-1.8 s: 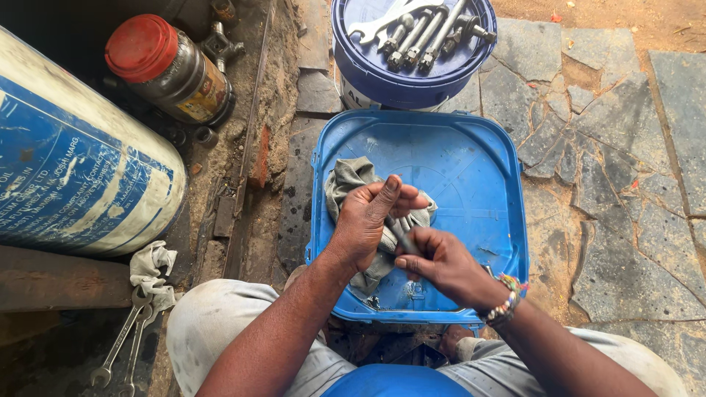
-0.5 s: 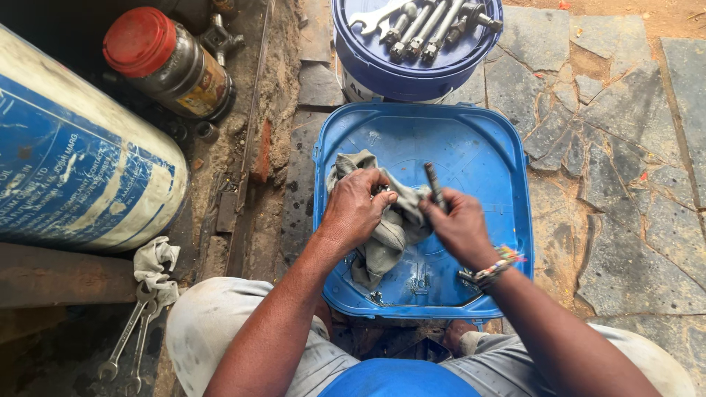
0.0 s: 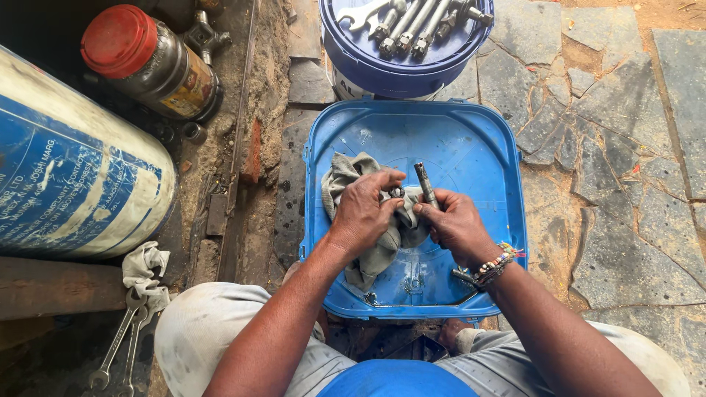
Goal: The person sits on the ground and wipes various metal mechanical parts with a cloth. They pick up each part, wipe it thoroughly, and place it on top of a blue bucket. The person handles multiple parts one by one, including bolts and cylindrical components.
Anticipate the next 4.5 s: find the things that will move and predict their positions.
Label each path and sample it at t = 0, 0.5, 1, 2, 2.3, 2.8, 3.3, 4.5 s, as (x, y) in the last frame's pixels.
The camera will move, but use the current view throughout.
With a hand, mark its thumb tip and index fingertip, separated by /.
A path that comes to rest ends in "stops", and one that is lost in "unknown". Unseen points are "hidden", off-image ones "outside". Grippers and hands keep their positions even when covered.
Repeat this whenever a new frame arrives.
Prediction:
grey cloth rag: (375, 221) (382, 222) (376, 223) (375, 222) (376, 228) (380, 225) (374, 235) (384, 237)
long steel bolt: (429, 196) (449, 186) (428, 197) (428, 203) (410, 224) (427, 218) (426, 208) (445, 204)
left hand: (401, 202)/(403, 177) (382, 193)/(388, 181) (401, 197)/(402, 180) (397, 187)/(403, 192) (397, 188)/(406, 191) (392, 178)/(400, 166) (399, 178)/(402, 181) (402, 181)/(403, 187)
right hand: (416, 206)/(414, 212) (433, 191)/(430, 195) (416, 203)/(414, 206) (426, 208)/(428, 201) (408, 221)/(406, 239) (424, 207)/(413, 226) (428, 210)/(425, 210) (438, 213)/(446, 201)

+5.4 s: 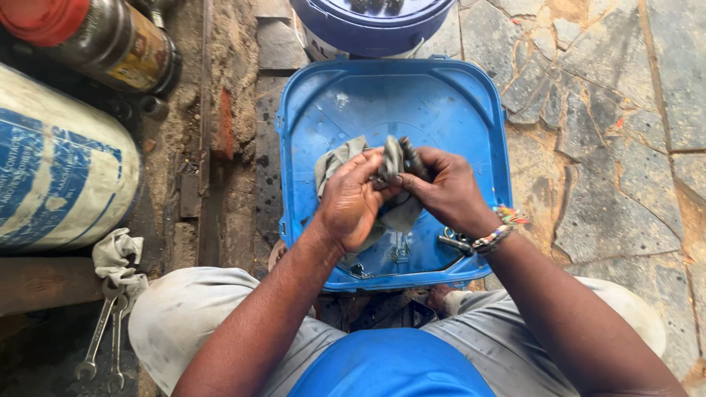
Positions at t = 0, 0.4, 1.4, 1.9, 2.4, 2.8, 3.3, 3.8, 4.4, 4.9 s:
grey cloth rag: (375, 190) (385, 173) (362, 186) (366, 183) (375, 200) (377, 203) (377, 195) (374, 202) stops
long steel bolt: (417, 163) (467, 145) (416, 186) (429, 185) (429, 198) (437, 193) (441, 195) (433, 192) (441, 188) (437, 194)
small steel castle nut: hidden (378, 167) hidden hidden hidden hidden (405, 193) hidden hidden (392, 186)
left hand: (375, 155)/(390, 152) (368, 163)/(380, 148) (379, 164)/(379, 169) (395, 177)/(391, 175) (398, 189)/(397, 179) (393, 181)/(392, 171) (397, 196)/(413, 178) (401, 199)/(396, 201) (404, 191)/(394, 197) (402, 197)/(402, 186)
right hand: (399, 175)/(398, 166) (448, 144)/(448, 140) (389, 195)/(390, 183) (399, 188)/(398, 185) (402, 187)/(403, 186) (403, 185)/(402, 182) (412, 192)/(418, 183) (403, 199)/(412, 191) (408, 192)/(411, 181) (410, 186)/(405, 181)

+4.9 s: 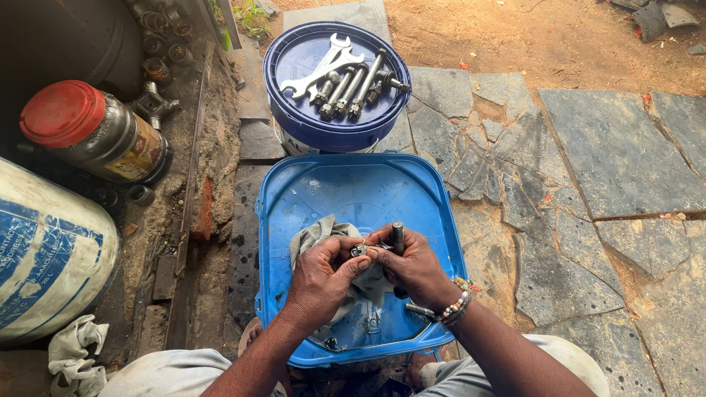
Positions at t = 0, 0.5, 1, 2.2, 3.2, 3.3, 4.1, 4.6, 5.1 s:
grey cloth rag: (342, 268) (339, 266) (328, 262) (339, 262) (347, 281) (348, 284) (357, 268) stops
small steel castle nut: (357, 251) (362, 255) hidden (362, 255) (357, 258) (354, 254) (355, 236) stops
left hand: (367, 261)/(366, 251) (366, 268)/(366, 254) (361, 251)/(359, 263) (378, 267)/(377, 248) (361, 276)/(366, 257) (360, 268)/(364, 248) (346, 236)/(349, 232) (354, 241)/(356, 234) (355, 247)/(358, 228)

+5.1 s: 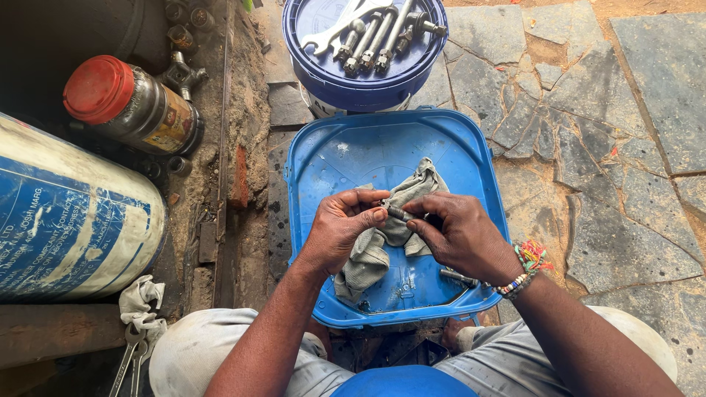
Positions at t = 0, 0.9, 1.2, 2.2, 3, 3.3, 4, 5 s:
long steel bolt: (419, 218) (415, 224) (414, 224) (412, 225) (411, 221) (415, 196) stops
small steel castle nut: (386, 207) (383, 213) (382, 217) (386, 211) (382, 208) (360, 197) (352, 203) (359, 196)
left hand: (383, 215)/(387, 196) (384, 217)/(378, 199) (364, 202)/(367, 195) (386, 224)/(377, 201) (384, 216)/(382, 209) (360, 203)/(362, 187) (367, 210)/(365, 201) (360, 213)/(361, 190)
right hand: (412, 225)/(405, 211) (409, 224)/(403, 217) (409, 225)/(403, 219) (406, 225)/(397, 219) (403, 240)/(397, 221) (427, 208)/(424, 191) (429, 200)/(418, 189) (434, 199)/(425, 187)

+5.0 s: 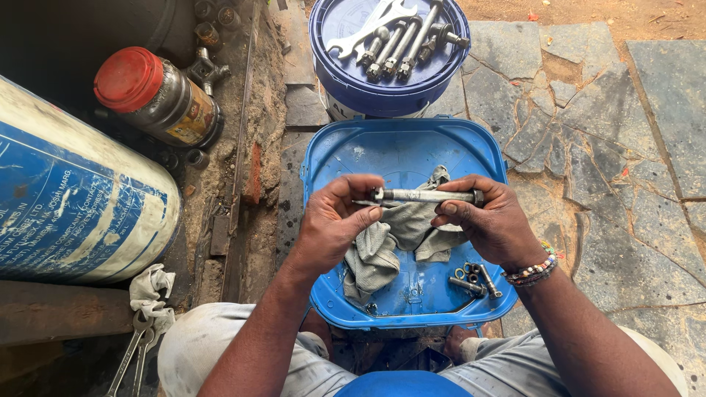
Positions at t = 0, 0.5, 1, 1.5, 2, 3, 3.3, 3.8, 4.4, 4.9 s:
long steel bolt: (430, 196) (430, 195) (431, 199) (429, 197) (429, 199) (407, 218) (398, 225) (371, 214) (384, 232) (373, 226)
small steel castle nut: (378, 194) (379, 193) (378, 200) (378, 196) (379, 198) hidden hidden (414, 219) (425, 246) (422, 245)
left hand: (379, 211)/(380, 188) (383, 205)/(378, 189) (389, 210)/(386, 192) (385, 215)/(372, 179) (387, 202)/(388, 192) (391, 239)/(385, 235) (388, 218)/(391, 209) (286, 169)/(318, 207) (313, 175)/(338, 215) (301, 170)/(326, 209)
right hand: (452, 204)/(443, 191) (454, 203)/(445, 190) (454, 202)/(441, 192) (455, 200)/(443, 190) (453, 201)/(441, 190) (415, 233)/(408, 201) (419, 233)/(413, 214) (408, 232)/(412, 216) (407, 217)/(413, 232) (403, 231)/(412, 255)

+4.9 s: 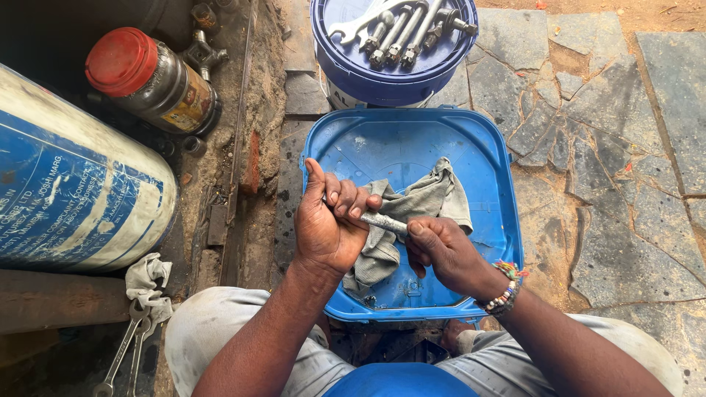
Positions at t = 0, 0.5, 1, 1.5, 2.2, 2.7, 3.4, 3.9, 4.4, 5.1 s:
long steel bolt: (375, 218) (380, 231) (378, 218) (371, 214) (372, 216) (371, 217) (362, 222) (387, 172) (394, 22) (374, 17)
left hand: (302, 159)/(328, 200) (319, 164)/(337, 214) (305, 161)/(331, 205) (298, 162)/(326, 202) (297, 162)/(324, 204) (291, 160)/(320, 204) (301, 161)/(329, 196) (316, 154)/(355, 151) (366, 168)/(383, 176) (368, 168)/(387, 177)
right hand: (406, 223)/(414, 247) (412, 214)/(415, 246) (422, 210)/(416, 248) (413, 210)/(408, 243) (400, 240)/(412, 225) (403, 246)/(414, 226) (397, 248)/(387, 249) (411, 205)/(399, 206) (393, 35)/(390, 50) (373, 11)/(363, 28)

